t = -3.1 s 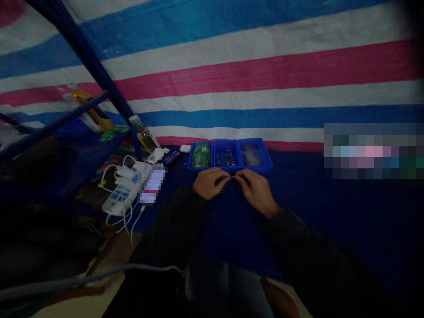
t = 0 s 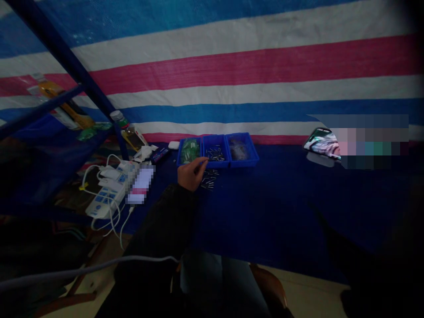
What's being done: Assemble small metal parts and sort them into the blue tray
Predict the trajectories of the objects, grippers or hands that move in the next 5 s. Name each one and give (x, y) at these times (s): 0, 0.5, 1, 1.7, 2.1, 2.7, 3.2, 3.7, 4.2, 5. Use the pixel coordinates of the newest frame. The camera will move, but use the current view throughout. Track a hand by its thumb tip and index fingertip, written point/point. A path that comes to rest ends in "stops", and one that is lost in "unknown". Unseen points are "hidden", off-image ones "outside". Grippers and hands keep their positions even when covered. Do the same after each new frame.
small metal part: hidden hidden hidden hidden (209, 185) (219, 170) stops
left hand: (208, 163)/(208, 160) (207, 164)/(208, 161) (203, 162)/(205, 159) (200, 159)/(202, 157) (203, 161)/(207, 159) (215, 169)/(216, 167) (218, 173)/(218, 173) stops

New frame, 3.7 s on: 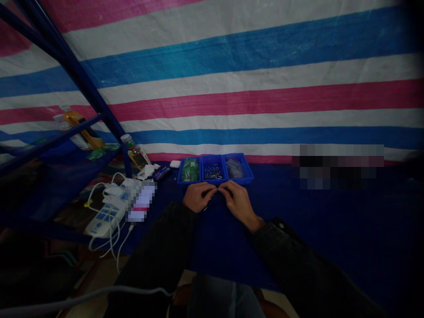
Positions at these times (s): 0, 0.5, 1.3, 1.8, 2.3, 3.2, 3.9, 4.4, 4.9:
small metal part: (217, 189) (219, 188) (217, 189) (219, 189) (217, 187) (226, 177) hidden hidden hidden
left hand: (217, 190)/(218, 192) (216, 189)/(218, 191) (216, 191)/(218, 192) (218, 191)/(221, 192) (212, 187)/(215, 189) (207, 183)/(208, 183) (210, 184)/(210, 185) (216, 190)/(218, 189) (217, 193)/(218, 193)
right hand: (221, 188)/(218, 192) (222, 184)/(225, 196) (222, 189)/(218, 191) (221, 185)/(226, 198) (221, 186)/(219, 189) (227, 180)/(223, 177) (208, 210)/(206, 213) (220, 187)/(218, 190) (220, 186)/(218, 187)

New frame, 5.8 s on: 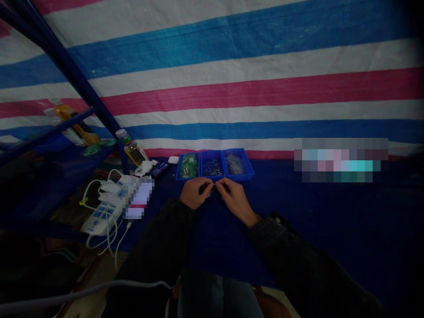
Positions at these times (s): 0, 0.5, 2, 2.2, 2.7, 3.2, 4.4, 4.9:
left hand: (213, 185)/(214, 186) (214, 186)/(214, 188) (213, 185)/(214, 187) (214, 186)/(214, 187) (213, 184)/(213, 187) (215, 187)/(216, 189) (206, 179)/(205, 179) (208, 180)/(207, 180)
right hand: (217, 184)/(218, 191) (218, 186)/(217, 187) (218, 185)/(217, 187) (221, 182)/(221, 190) (224, 183)/(221, 182) (219, 185)/(216, 188) (224, 170)/(224, 163) (211, 196)/(208, 197)

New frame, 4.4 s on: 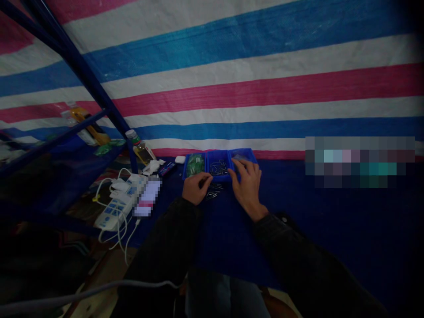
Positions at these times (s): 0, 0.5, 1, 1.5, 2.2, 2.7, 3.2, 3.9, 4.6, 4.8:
small metal part: hidden hidden (218, 190) (222, 186) (222, 185) (223, 182) (222, 184) stops
left hand: (212, 179)/(211, 179) (214, 180)/(214, 180) (215, 181)/(214, 181) (220, 186)/(220, 188) (221, 187)/(222, 189) (218, 184)/(220, 185) (220, 186)/(221, 188) (223, 188)/(224, 189) (220, 186)/(222, 189) (219, 186)/(221, 190)
right hand: (230, 170)/(231, 163) (217, 196)/(215, 197) (222, 193)/(219, 198) (228, 184)/(225, 187) (226, 185)/(223, 189) (230, 182)/(227, 184) (226, 185)/(224, 188) (224, 183)/(228, 196) (225, 185)/(221, 189) (224, 185)/(220, 187)

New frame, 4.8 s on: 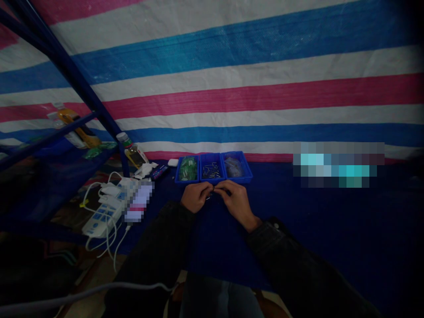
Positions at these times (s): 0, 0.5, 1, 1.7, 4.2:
left hand: (212, 189)/(213, 193) (211, 187)/(208, 196) (212, 187)/(211, 192) (214, 189)/(215, 189) (207, 182)/(210, 178)
right hand: (217, 188)/(213, 191) (218, 187)/(215, 193) (220, 185)/(218, 190) (218, 186)/(216, 190) (350, 174)/(361, 167)

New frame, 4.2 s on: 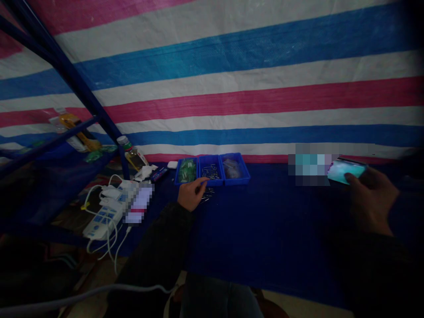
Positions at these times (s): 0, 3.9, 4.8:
right hand: (344, 174)/(354, 167) (337, 177)/(341, 174) (211, 203)/(211, 202)

